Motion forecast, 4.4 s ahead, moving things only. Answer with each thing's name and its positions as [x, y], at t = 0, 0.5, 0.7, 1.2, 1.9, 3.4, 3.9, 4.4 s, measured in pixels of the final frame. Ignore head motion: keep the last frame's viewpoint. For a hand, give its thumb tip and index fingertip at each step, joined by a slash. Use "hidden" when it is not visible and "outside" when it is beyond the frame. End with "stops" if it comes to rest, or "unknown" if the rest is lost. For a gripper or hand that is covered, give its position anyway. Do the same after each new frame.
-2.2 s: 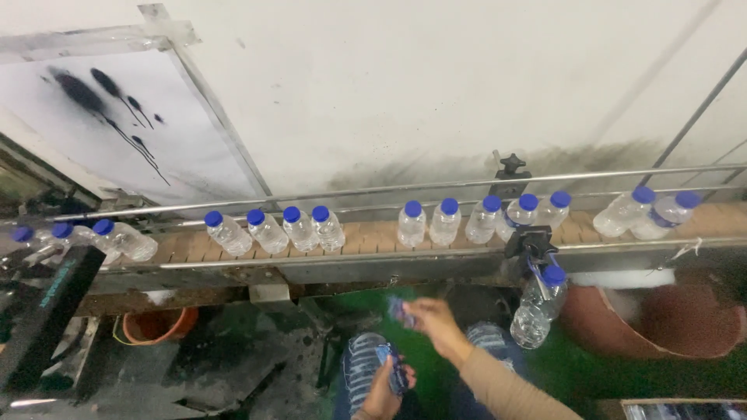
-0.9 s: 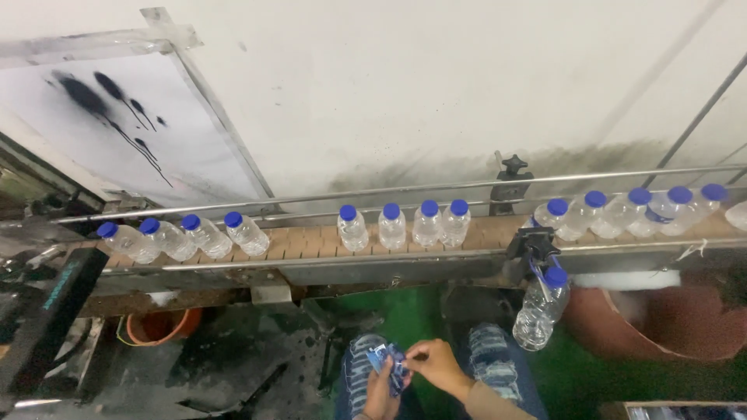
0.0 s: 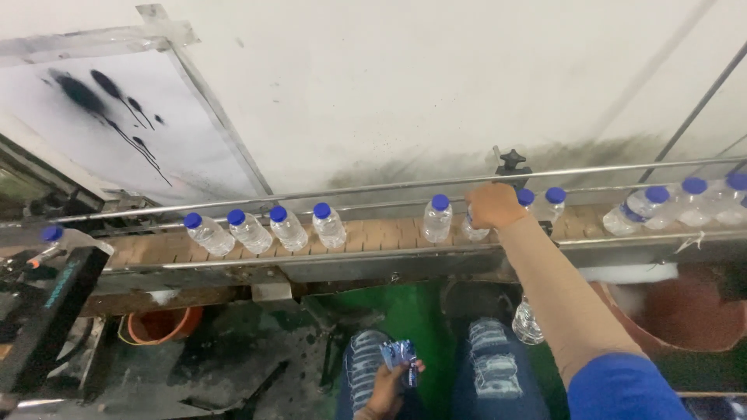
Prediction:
blue label sleeve: [472, 217] [536, 214] [536, 214] [536, 214] [536, 214] hidden hidden hidden
blue label sleeve: hidden hidden [400, 353] [397, 207] [662, 212] stops
blue label sleeve: hidden hidden hidden hidden hidden [519, 204] [573, 205] [633, 207]
left hand: [406, 359]/[414, 357] [404, 354]/[403, 353] [393, 351]/[401, 350] [396, 357]/[406, 351] [406, 356]/[409, 357] stops
right hand: [477, 222]/[467, 202] [400, 363]/[404, 338] [399, 353]/[403, 354] [400, 208]/[400, 204] [419, 267]/[418, 250] [518, 216]/[534, 207] [555, 179]/[565, 162] [407, 368]/[415, 369]

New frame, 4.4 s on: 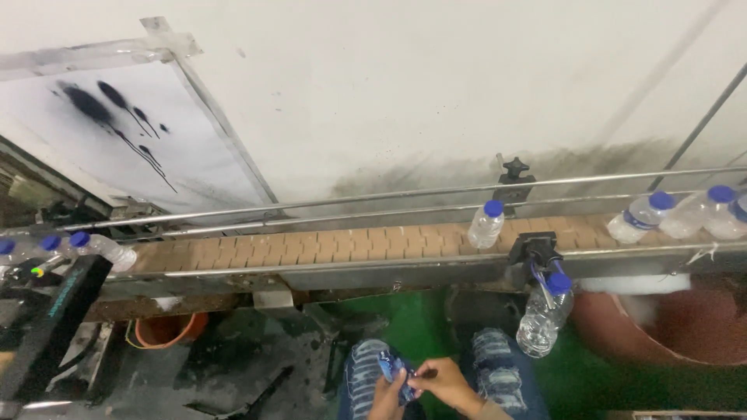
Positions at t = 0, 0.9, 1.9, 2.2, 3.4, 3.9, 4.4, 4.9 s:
blue label sleeve: [410, 375] [425, 355] [423, 363] [423, 363] [366, 252] [469, 264] stops
blue label sleeve: hidden hidden hidden hidden hidden hidden [395, 365] [397, 207]
left hand: [404, 368]/[406, 370] [412, 369]/[422, 366] [418, 373]/[423, 374] [418, 371]/[422, 373] [414, 372]/[420, 376] [406, 367]/[410, 370] [385, 363]/[395, 362] [394, 367]/[407, 359]
right hand: [407, 380]/[415, 382] [446, 345]/[446, 343] [440, 346]/[440, 347] [440, 346]/[439, 347] [411, 226]/[394, 214] [405, 288]/[406, 268] [395, 360]/[398, 365] [390, 218]/[396, 217]

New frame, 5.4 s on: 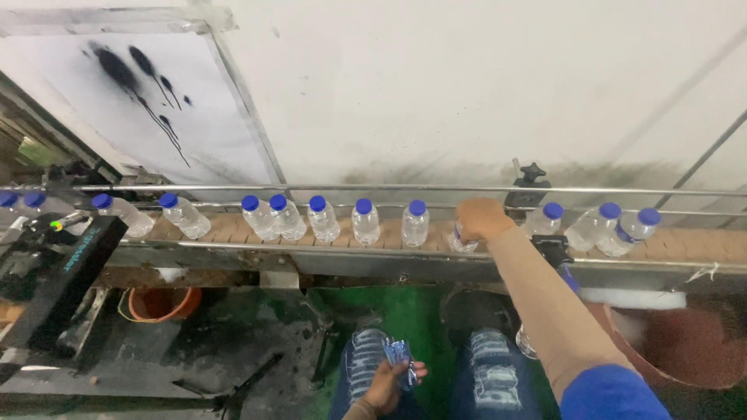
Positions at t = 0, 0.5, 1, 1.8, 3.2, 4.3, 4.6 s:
bunch of blue label sleeves: [399, 359] [386, 356] [387, 355] [393, 357] [382, 355] [395, 357] [388, 359]
blue label sleeve: [460, 231] [516, 237] [516, 237] [516, 237] hidden hidden hidden
blue label sleeve: hidden [405, 344] [426, 200] [493, 218] [643, 227] hidden hidden
blue label sleeve: hidden hidden hidden hidden [397, 356] [538, 229] [538, 229]
left hand: [406, 359]/[408, 354] [397, 349]/[404, 351] [397, 350]/[404, 349] [405, 352]/[405, 360] [390, 355]/[392, 351] [407, 357]/[407, 358] [400, 351]/[405, 350]
right hand: [465, 242]/[468, 233] [404, 362]/[408, 364] [440, 210]/[439, 208] [498, 225]/[480, 202] [395, 358]/[399, 360] [438, 278]/[436, 259] [403, 358]/[408, 362]

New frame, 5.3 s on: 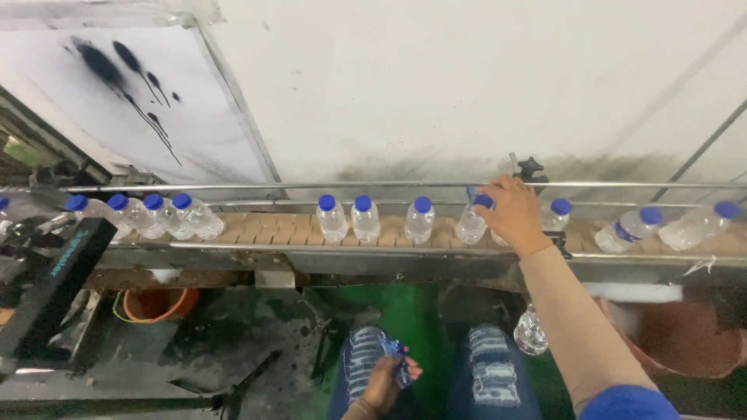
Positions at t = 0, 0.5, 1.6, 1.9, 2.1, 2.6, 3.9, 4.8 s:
bunch of blue label sleeves: [396, 359] [393, 356] [398, 355] [393, 354] [392, 353] [391, 356] [382, 351] [398, 351]
blue label sleeve: [479, 198] hidden [680, 229] [680, 229] [680, 229] [680, 229] hidden hidden
blue label sleeve: hidden hidden [485, 219] [524, 222] [568, 225] [568, 225] [568, 225] hidden
blue label sleeve: hidden hidden hidden hidden hidden [399, 269] [510, 229] [510, 229]
blue label sleeve: hidden hidden hidden hidden hidden hidden [400, 348] [466, 219]
right hand: [474, 206]/[480, 191] [492, 220]/[503, 185] [489, 226]/[475, 202] [490, 233]/[498, 191] [409, 322]/[412, 286] [397, 273]/[397, 271] [400, 352]/[402, 355] [469, 233]/[467, 221]

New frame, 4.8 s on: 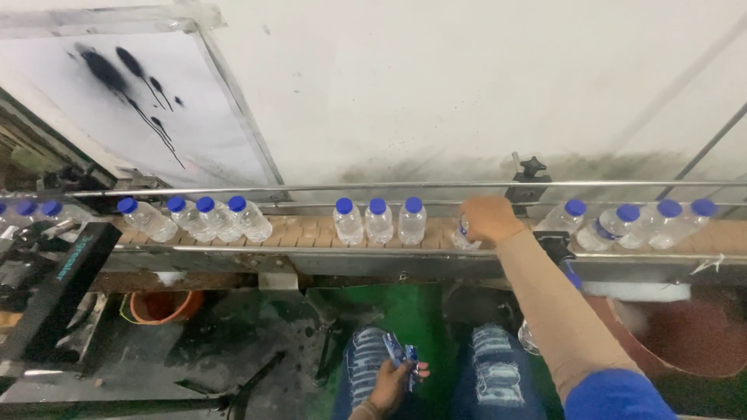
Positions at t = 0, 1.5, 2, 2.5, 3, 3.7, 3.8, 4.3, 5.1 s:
blue label sleeve: [466, 226] [680, 238] [680, 238] [680, 238] hidden hidden hidden hidden hidden
blue label sleeve: hidden [503, 205] [554, 211] [644, 222] [644, 222] [644, 222] [644, 222] hidden hidden
blue label sleeve: hidden hidden hidden [402, 355] [481, 204] [557, 227] stops
blue label sleeve: hidden hidden hidden hidden hidden hidden hidden [433, 263] [522, 215]
right hand: [472, 238]/[470, 226] [494, 210]/[500, 191] [506, 222]/[526, 176] [405, 360]/[407, 360] [483, 210]/[487, 204] [471, 253]/[474, 243] [420, 334]/[421, 298] [431, 267]/[431, 269] [528, 229]/[514, 209]

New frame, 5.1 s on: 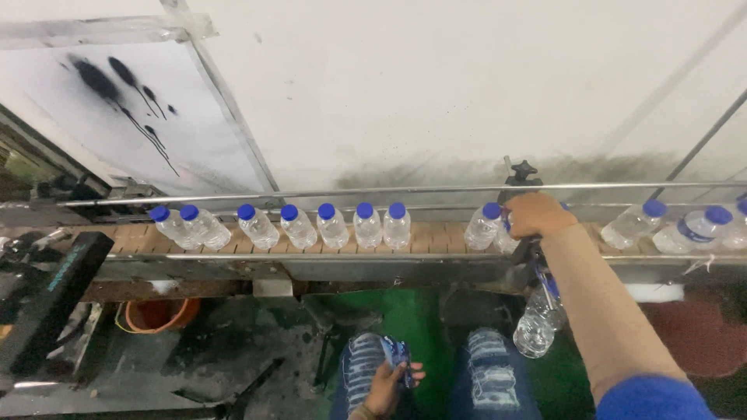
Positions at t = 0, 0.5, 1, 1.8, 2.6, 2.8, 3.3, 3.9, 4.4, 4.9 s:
blue label sleeve: [509, 219] [603, 226] [603, 226] [603, 226] hidden hidden hidden hidden hidden hidden
blue label sleeve: hidden hidden [416, 309] [501, 225] [606, 225] [606, 225] [606, 225] [606, 225] hidden hidden
blue label sleeve: hidden hidden hidden hidden [427, 304] [483, 207] [518, 222] [592, 228] stops
blue label sleeve: hidden hidden hidden hidden hidden hidden hidden [402, 365] [370, 243] [370, 220]
right hand: [520, 231]/[506, 211] [422, 317]/[421, 284] [417, 301]/[413, 302] [499, 245]/[497, 205] [426, 300]/[422, 300] [474, 216]/[478, 215] [512, 236]/[523, 221] [398, 371]/[401, 366] [371, 253]/[371, 248] [373, 224]/[362, 215]

